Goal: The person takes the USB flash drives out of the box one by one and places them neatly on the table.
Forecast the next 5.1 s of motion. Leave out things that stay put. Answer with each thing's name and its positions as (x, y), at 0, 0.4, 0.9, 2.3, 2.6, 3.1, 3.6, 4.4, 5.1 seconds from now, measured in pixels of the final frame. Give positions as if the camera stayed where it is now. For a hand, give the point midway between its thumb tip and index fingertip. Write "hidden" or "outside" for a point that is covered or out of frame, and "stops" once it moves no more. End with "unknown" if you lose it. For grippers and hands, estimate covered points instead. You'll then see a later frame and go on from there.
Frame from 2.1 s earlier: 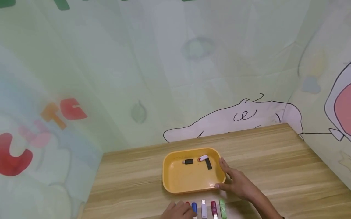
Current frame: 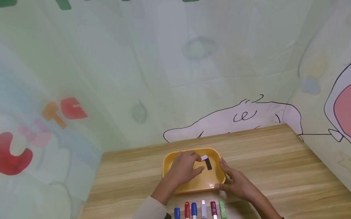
long dark gray USB flash drive: (208, 164) (208, 164) (208, 164) (208, 169) (208, 170) (208, 172) (208, 172) (209, 171) (205, 173)
left hand: (195, 164) (198, 163) (202, 166) (201, 170) (201, 170) (201, 172) stops

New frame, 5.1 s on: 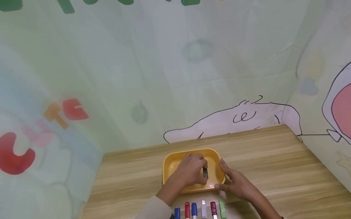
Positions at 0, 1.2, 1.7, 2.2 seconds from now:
long dark gray USB flash drive: (205, 173) (205, 187) (204, 200) (205, 212)
left hand: (200, 173) (199, 186) (199, 200) (202, 211)

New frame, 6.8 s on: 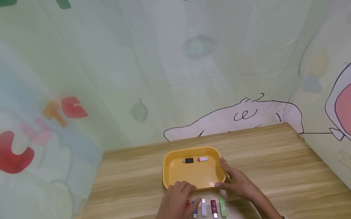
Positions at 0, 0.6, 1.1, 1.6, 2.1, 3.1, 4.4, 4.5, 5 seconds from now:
left hand: (192, 192) (185, 174) (180, 163) (180, 160) (182, 160) (185, 160) (185, 161) (185, 162) (187, 165)

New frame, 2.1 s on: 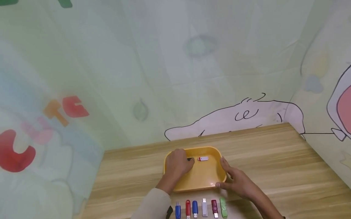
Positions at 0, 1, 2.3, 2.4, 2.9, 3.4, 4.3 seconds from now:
black USB flash drive with silver plug: (189, 159) (193, 159) hidden hidden (194, 164) (195, 164) (206, 176)
left hand: (182, 160) (185, 160) (185, 161) (185, 161) (188, 165) (189, 166) (201, 176)

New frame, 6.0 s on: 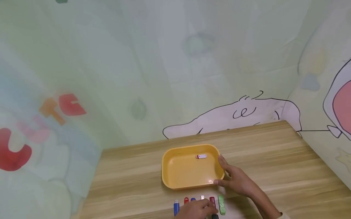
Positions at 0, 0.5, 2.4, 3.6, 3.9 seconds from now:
left hand: (211, 216) outside (210, 218) (193, 167) (192, 160)

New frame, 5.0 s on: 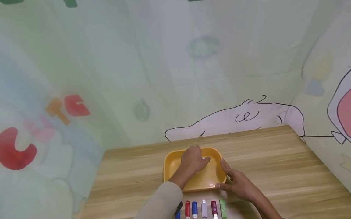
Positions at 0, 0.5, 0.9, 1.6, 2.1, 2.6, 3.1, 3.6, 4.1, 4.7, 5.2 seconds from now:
white USB flash drive with red trim: (203, 158) hidden hidden hidden hidden hidden (208, 161) (210, 163) (212, 166) (218, 174) (218, 183)
left hand: (198, 157) (200, 158) (199, 157) (200, 158) (201, 161) (199, 162) (200, 160) (204, 160) (206, 164) (213, 174) (212, 182)

